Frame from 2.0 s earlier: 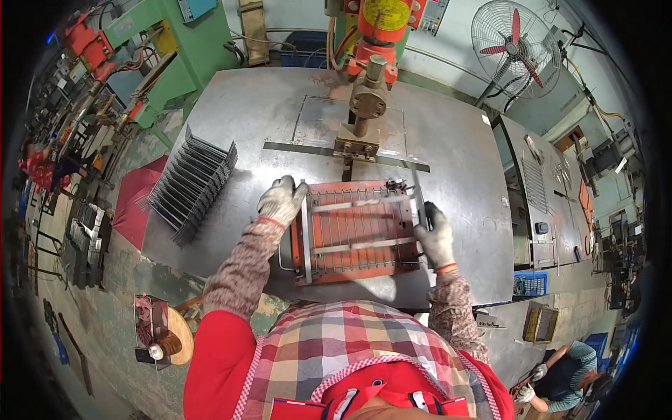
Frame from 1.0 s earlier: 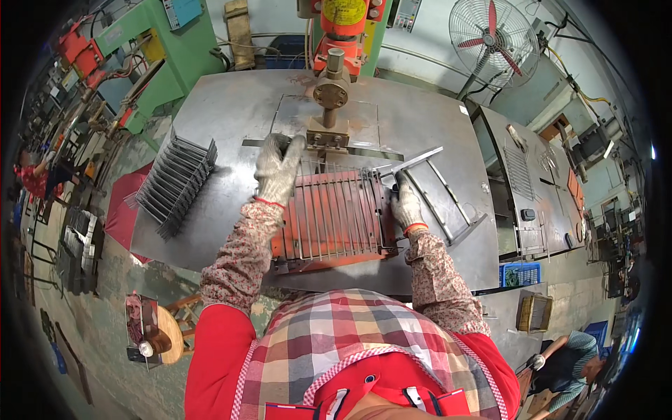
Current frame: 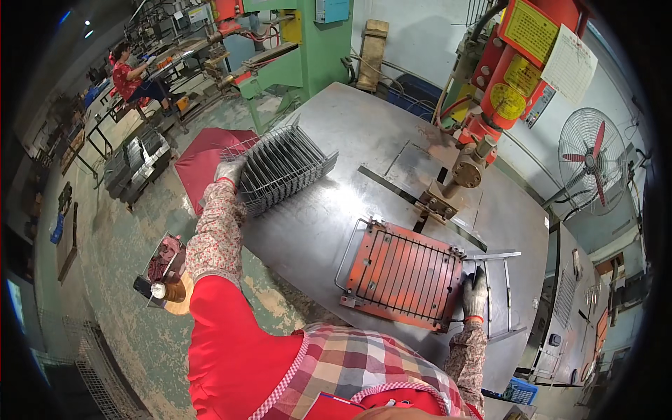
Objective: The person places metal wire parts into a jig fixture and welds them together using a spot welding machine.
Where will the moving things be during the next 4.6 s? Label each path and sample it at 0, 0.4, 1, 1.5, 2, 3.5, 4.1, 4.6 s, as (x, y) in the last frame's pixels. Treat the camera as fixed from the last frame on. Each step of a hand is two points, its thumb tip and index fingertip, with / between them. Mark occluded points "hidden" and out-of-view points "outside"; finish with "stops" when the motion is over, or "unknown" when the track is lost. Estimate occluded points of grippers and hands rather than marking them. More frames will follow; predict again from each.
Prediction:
orange jig plate with handles: (404, 275) (404, 275) (403, 304) (432, 415) outside (419, 419) outside outside
left hand: (240, 156)/(235, 165) (280, 170)/(265, 156) (350, 296)/(363, 279) (462, 376)/(456, 379) (447, 396)/(448, 392) (437, 388)/(440, 385) (444, 401)/(443, 395) (444, 402)/(444, 395)
right hand: (470, 276)/(478, 268) (472, 282)/(480, 273) (455, 327)/(453, 327) outside outside outside outside outside

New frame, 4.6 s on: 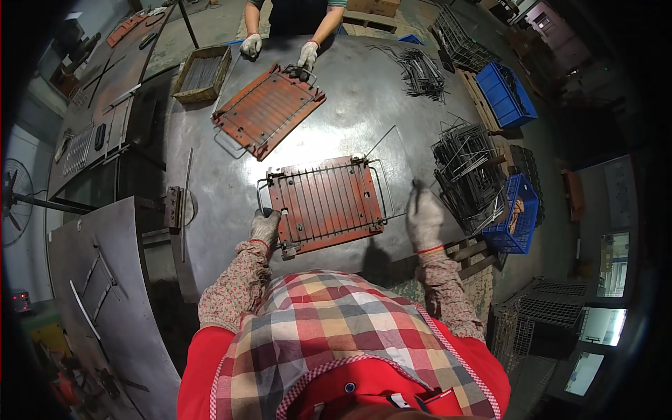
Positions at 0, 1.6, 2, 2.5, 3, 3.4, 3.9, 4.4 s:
orange jig plate with handles: (326, 205) (357, 157) (319, 61) stops
orange jig plate with handles: (269, 111) (265, 119) (266, 173) (285, 199) (255, 238) (262, 236) (262, 234) (243, 255)
ladder-shaped metal clamp frame: (94, 287) (94, 287) (94, 287) (96, 291) (178, 259) (259, 239) (260, 238) (236, 263)
wire grid rack: (269, 110) (265, 118) (265, 172) (258, 204) (253, 237) (262, 235) (262, 233) (242, 255)
rectangular wire frame: (373, 178) (357, 156) (319, 60) stops
left hand: (278, 212)/(273, 215) (242, 145)/(246, 149) (255, 204)/(260, 215) (248, 252)/(248, 243) (226, 267)/(233, 272) (225, 262)/(225, 264) (233, 266)/(212, 268) (214, 295)/(209, 299)
right hand: (414, 191)/(419, 180) (345, 219)/(346, 208) (316, 181)/(316, 168) (116, 273)/(115, 246) (227, 221)/(230, 213) (311, 212)/(313, 207) (301, 208)/(310, 199) (276, 202)/(284, 195)

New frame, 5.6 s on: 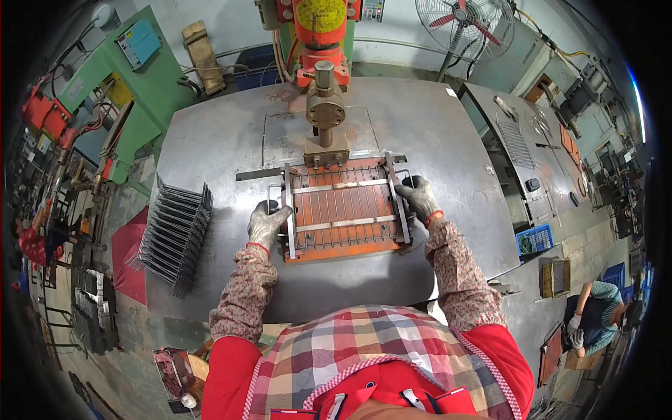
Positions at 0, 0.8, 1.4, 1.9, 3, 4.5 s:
orange jig plate with handles: (344, 208) (349, 197) (344, 199) (309, 203) (339, 214) (346, 198)
ladder-shaped metal clamp frame: (343, 206) (347, 192) (341, 193) (309, 195) (339, 210) (344, 190)
wire grid rack: (344, 206) (350, 195) (344, 197) (309, 202) (339, 213) (346, 197)
left hand: (290, 208)/(276, 207) (297, 193)/(284, 196) (290, 195)/(280, 200) (244, 190)/(243, 195) (267, 195)/(255, 189) (295, 196)/(277, 193)
right hand: (398, 186)/(402, 186) (399, 174)/(406, 177) (394, 175)/(403, 178) (360, 181)/(371, 181) (397, 202)/(420, 189) (395, 175)/(409, 166)

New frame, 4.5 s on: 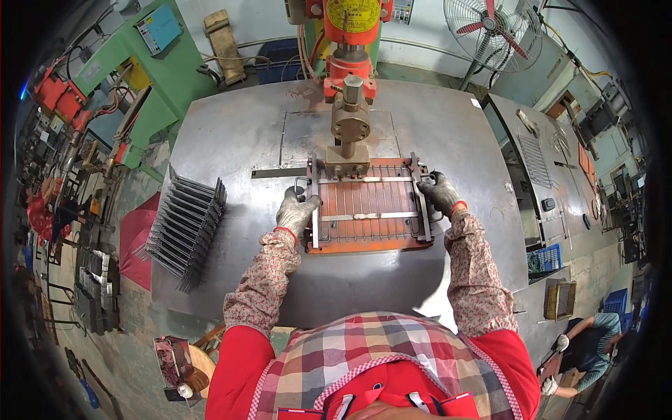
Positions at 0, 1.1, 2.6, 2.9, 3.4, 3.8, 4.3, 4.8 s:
orange jig plate with handles: (369, 205) (329, 205) (351, 247) stops
ladder-shaped metal clamp frame: (369, 199) (328, 199) (479, 205) stops
wire grid rack: (369, 203) (329, 203) (347, 244) (347, 244) (334, 229) (272, 263) (173, 217) (183, 220)
left hand: (319, 200)/(300, 194) (272, 199)/(266, 198) (287, 202)/(274, 208) (287, 200)/(277, 206) (319, 171)/(308, 170) (253, 255)/(255, 247) (147, 241)/(155, 238) (164, 251)/(161, 258)
right hand: (419, 186)/(433, 176) (383, 189)/(401, 175) (499, 223)/(520, 212) (399, 213)/(410, 194) (401, 203)/(407, 189) (412, 203)/(415, 192) stops

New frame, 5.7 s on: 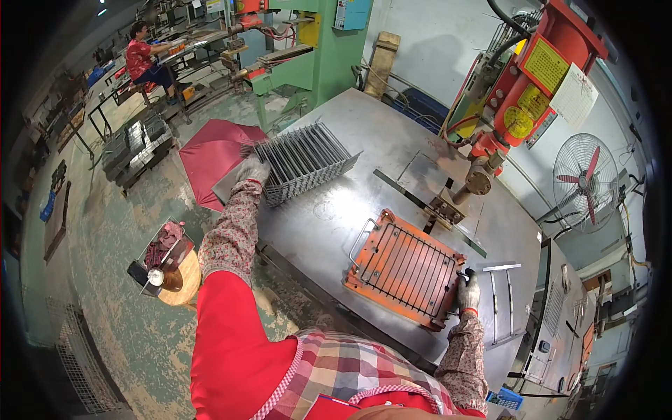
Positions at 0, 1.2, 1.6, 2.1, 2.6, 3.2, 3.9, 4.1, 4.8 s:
orange jig plate with handles: (405, 270) (446, 315) (452, 347) (439, 351) (448, 352) (457, 354) stops
rectangular wire frame: hidden hidden hidden outside outside (463, 396) (461, 386) (458, 391) (463, 383)
left hand: (266, 158)/(257, 157) (451, 266)/(447, 272) (474, 311)/(470, 309) (462, 318)/(458, 316) (465, 321)/(462, 319) (464, 328)/(461, 326) (462, 331)/(460, 328) stops
right hand: (463, 278)/(468, 270) (442, 357)/(444, 361) outside outside outside (443, 418)/outside (444, 403)/(438, 406) (443, 404)/(436, 409) (449, 397)/(442, 403)

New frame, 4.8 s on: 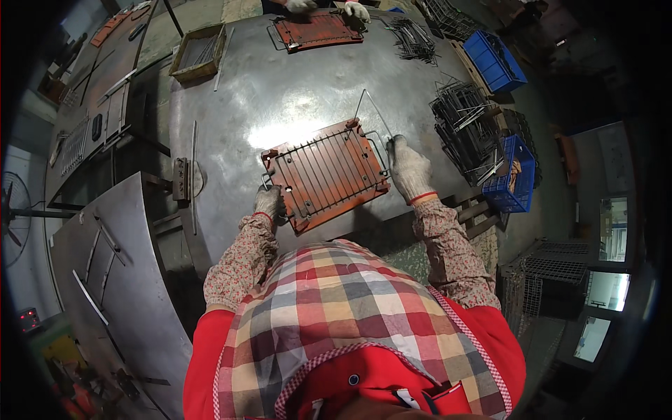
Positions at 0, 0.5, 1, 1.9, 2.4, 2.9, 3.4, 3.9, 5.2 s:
orange jig plate with handles: (318, 30) (318, 30) (318, 30) (276, 98) (284, 173) (265, 189) (272, 195) (271, 196) (169, 353)
orange jig plate with handles: (326, 174) (326, 174) (331, 173) (310, 32) stops
ladder-shaped metal clamp frame: (98, 267) (98, 267) (98, 267) (98, 267) (98, 267) (130, 262) (270, 189) (268, 195) (164, 359)
rectangular wire frame: (318, 29) (318, 29) (318, 29) (276, 97) (283, 173) (265, 187) (271, 193) (270, 194) (168, 353)
rectangular wire frame: (352, 142) (326, 173) (331, 172) (301, 31) (301, 31) (301, 31) (301, 31) (301, 31) hidden
left hand: (277, 186)/(277, 190) (259, 200)/(260, 205) (249, 220)/(251, 220) (258, 123)/(265, 131) (254, 217)/(258, 216) (231, 237)/(232, 233) (225, 228)/(230, 229) (239, 227)/(234, 231) (188, 393)/(196, 394)
right hand: (390, 151)/(397, 149) (392, 175)/(384, 176) (285, 228)/(290, 222) (367, 218)/(364, 209) (136, 228)/(132, 199) (155, 223)/(159, 214) (329, 176)/(327, 163) (314, 177)/(325, 169) (143, 309)/(138, 288)

